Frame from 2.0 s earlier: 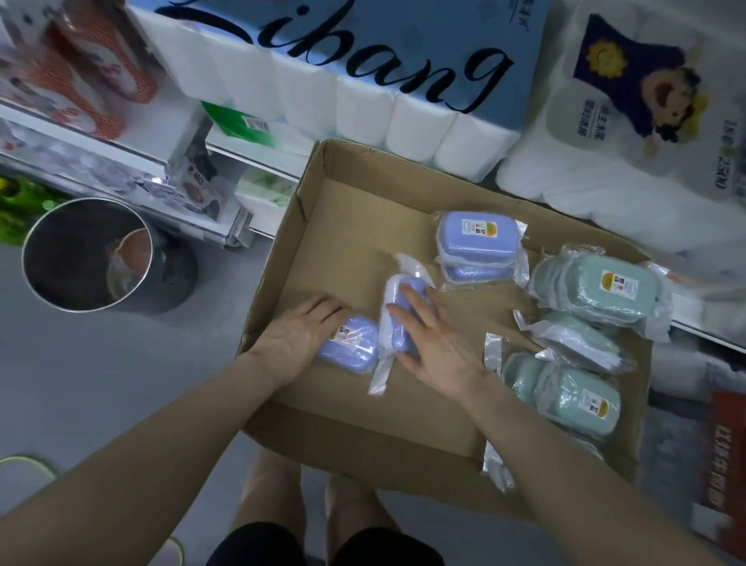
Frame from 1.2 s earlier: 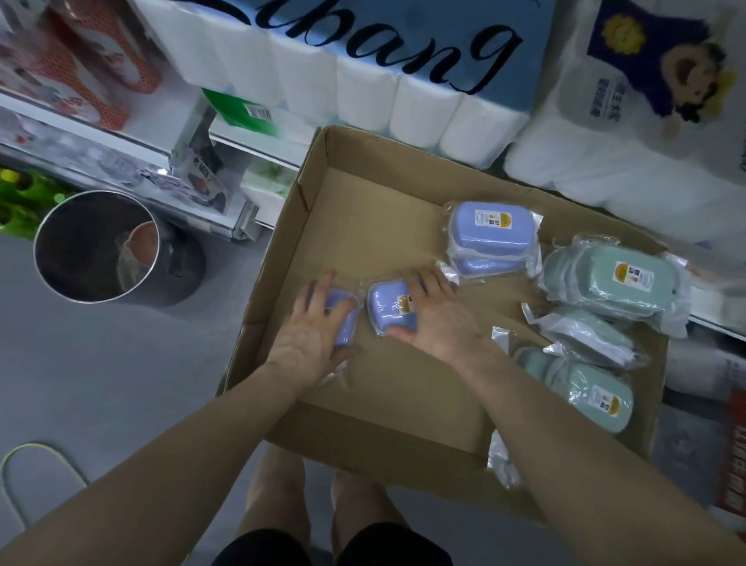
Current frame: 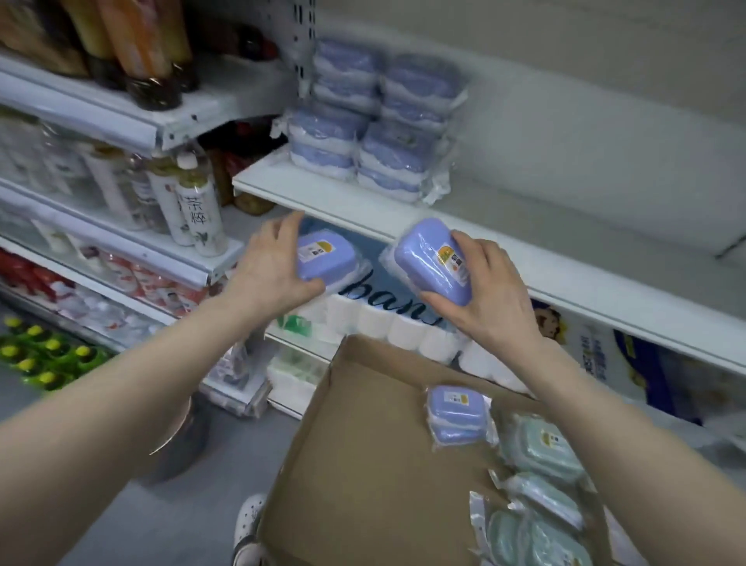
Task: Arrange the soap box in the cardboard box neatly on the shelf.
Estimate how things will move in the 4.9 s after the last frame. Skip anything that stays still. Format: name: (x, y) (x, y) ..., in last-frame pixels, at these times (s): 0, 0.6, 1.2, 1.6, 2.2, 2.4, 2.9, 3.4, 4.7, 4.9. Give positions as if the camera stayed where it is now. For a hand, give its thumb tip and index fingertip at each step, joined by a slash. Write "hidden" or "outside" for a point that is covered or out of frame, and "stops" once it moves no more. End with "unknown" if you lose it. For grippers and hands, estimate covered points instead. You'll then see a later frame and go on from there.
purple soap box: (322, 259) (316, 86) (330, 92) (337, 97) (327, 100) stops
purple soap box: (436, 261) (406, 123) (392, 110) (399, 116) (400, 128) stops
purple soap box: (457, 405) (457, 405) (457, 405) (457, 405) (457, 405) (457, 405) (457, 405) (456, 404) (379, 449) (372, 440)
purple soap box: (457, 433) (457, 433) (457, 433) (457, 433) (457, 433) (457, 433) (457, 433) (457, 435) (440, 449) (442, 433)
left hand: (317, 280)/(297, 217) (311, 98)/(309, 53) (325, 125)/(339, 92) (326, 135)/(344, 92) (349, 145)/(360, 105) (386, 207)/(396, 170) (429, 412)/(435, 380) (451, 423)/(445, 381) (381, 477)/(370, 416) (368, 472)/(356, 409)
right hand: (426, 293)/(456, 237) (404, 147)/(420, 101) (389, 133)/(397, 110) (394, 157)/(402, 109) (424, 165)/(434, 123) (476, 228)/(487, 187) (511, 413)/(506, 382) (479, 433)/(481, 395) (434, 465)/(455, 425) (437, 453)/(459, 409)

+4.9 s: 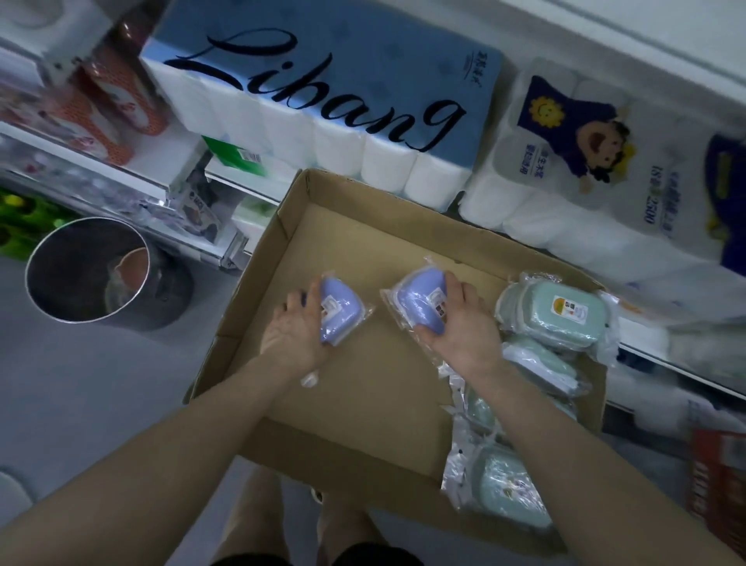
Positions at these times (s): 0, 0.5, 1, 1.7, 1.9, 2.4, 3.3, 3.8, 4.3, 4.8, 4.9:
purple soap box: (332, 310) (238, 198) outside outside outside outside outside outside stops
purple soap box: (424, 300) (403, 183) outside outside outside outside outside outside stops
green soap box: (550, 411) (550, 411) (550, 411) (550, 411) (550, 411) (550, 411) (550, 411) (550, 411) (550, 411) (543, 426) (538, 424)
left hand: (329, 344)/(312, 273) (221, 261)/(190, 147) unknown
right hand: (415, 324)/(450, 271) (399, 239)/(439, 120) unknown

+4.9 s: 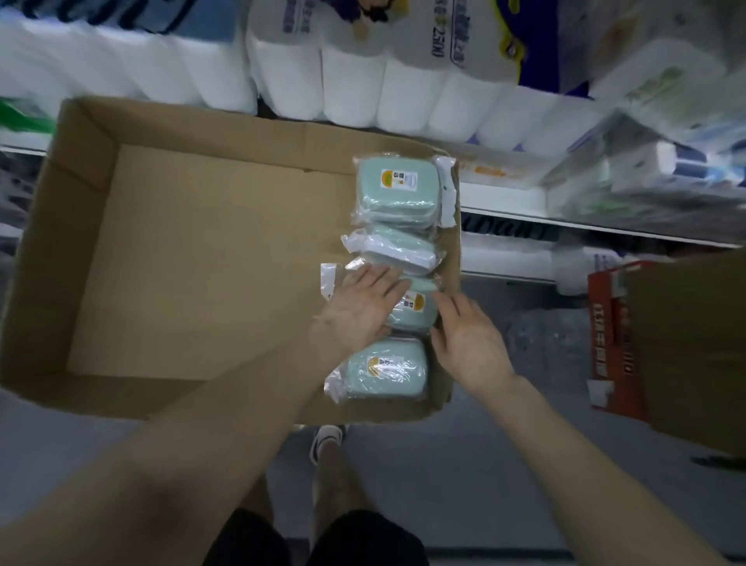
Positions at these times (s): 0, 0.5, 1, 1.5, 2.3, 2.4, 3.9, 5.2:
green soap box: (403, 303) (238, 302) (155, 302) (153, 297) outside outside outside outside
green soap box: (386, 368) (355, 345) (275, 281) (253, 283) outside outside outside outside
left hand: (391, 323)/(406, 272) (241, 340)/(220, 280) (154, 336)/(144, 281) (167, 331)/(145, 271) (64, 135)/outside outside outside (248, 78)/(241, 0)
right hand: (438, 333)/(434, 298) (352, 375)/(353, 308) (257, 286)/(290, 235) (274, 283)/(225, 264) outside unknown

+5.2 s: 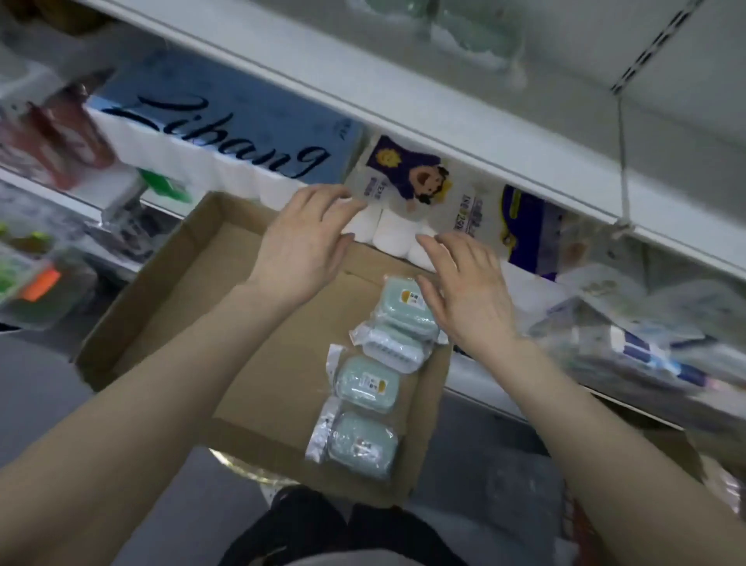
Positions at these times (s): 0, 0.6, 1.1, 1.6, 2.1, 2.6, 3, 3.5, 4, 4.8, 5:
green soap box: (367, 384) (365, 385) (346, 374) (309, 363) (296, 344) (358, 227) (467, 89) outside outside outside outside
green soap box: (362, 445) (370, 445) (278, 399) (235, 356) (208, 329) (239, 215) (291, 61) outside outside outside outside
left hand: (345, 233)/(355, 201) (358, 481)/(374, 435) (261, 399)/(285, 367) (224, 374)/(233, 329) (210, 359)/(187, 309) (239, 261)/(212, 188) (276, 114)/outside (343, 24)/outside outside outside outside
right hand: (426, 272)/(428, 238) (385, 392)/(369, 357) (344, 396)/(354, 353) (331, 372)/(288, 347) (316, 365)/(293, 316) (349, 268)/(377, 185) (446, 142)/(518, 22) (499, 23)/outside (495, 10)/outside (503, 16)/outside (504, 14)/outside

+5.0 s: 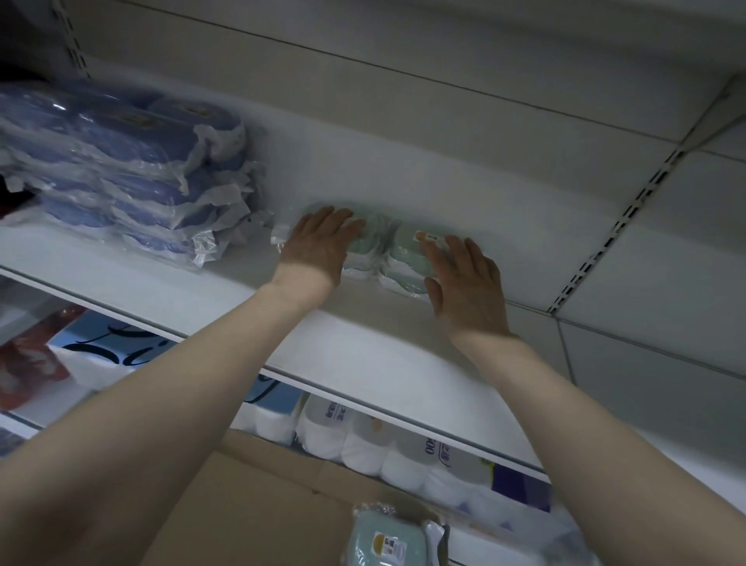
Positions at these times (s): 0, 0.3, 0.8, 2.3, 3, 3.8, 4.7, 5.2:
green soap box: (388, 544) (388, 544) (388, 544) (417, 534) (395, 548) (362, 545) (351, 460) (447, 302)
green soap box: outside outside outside outside outside outside (215, 459) (283, 306)
left hand: (330, 262)/(354, 227) (343, 289)/(351, 254) (307, 478)/(322, 440) outside/(369, 551) outside outside (181, 547)/(203, 425) (253, 367)/(270, 272)
right hand: (434, 280)/(429, 240) (440, 304)/(443, 265) (442, 509)/(437, 461) outside/(429, 513) outside/(407, 524) outside/(375, 513) (337, 538)/(377, 428) (437, 347)/(468, 278)

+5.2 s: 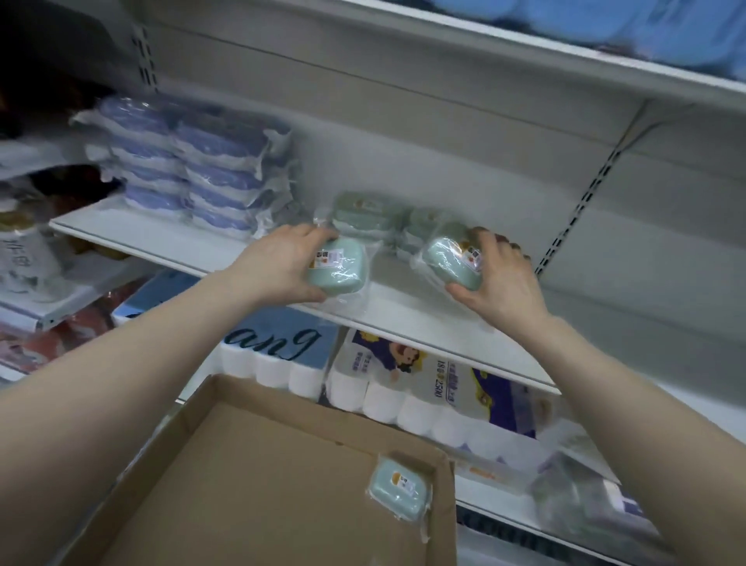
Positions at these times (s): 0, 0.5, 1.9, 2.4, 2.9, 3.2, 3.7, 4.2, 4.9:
green soap box: (456, 259) (434, 215) (440, 207) (440, 212) (440, 212) (440, 212) hidden hidden hidden
green soap box: (332, 265) (350, 235) (375, 193) (374, 195) (374, 195) (374, 195) hidden hidden hidden
green soap box: (399, 488) (399, 488) (399, 488) (399, 488) (399, 488) (399, 488) (398, 485) (390, 487) (376, 522)
green soap box: outside outside outside outside outside outside outside outside (295, 550)
left hand: (323, 298)/(334, 232) (352, 246)/(355, 194) (362, 222)/(383, 184) (364, 241)/(379, 196) (369, 304)/(380, 260) (366, 398)/(375, 364) outside/(362, 563) outside/(327, 543) outside/(283, 530)
right hand: (451, 287)/(471, 238) (437, 226)/(439, 203) (443, 251)/(448, 198) (438, 248)/(448, 198) (443, 319)/(459, 270) (440, 413)/(445, 366) (420, 509)/(415, 463) (393, 513)/(394, 460) (368, 549)/(379, 490)

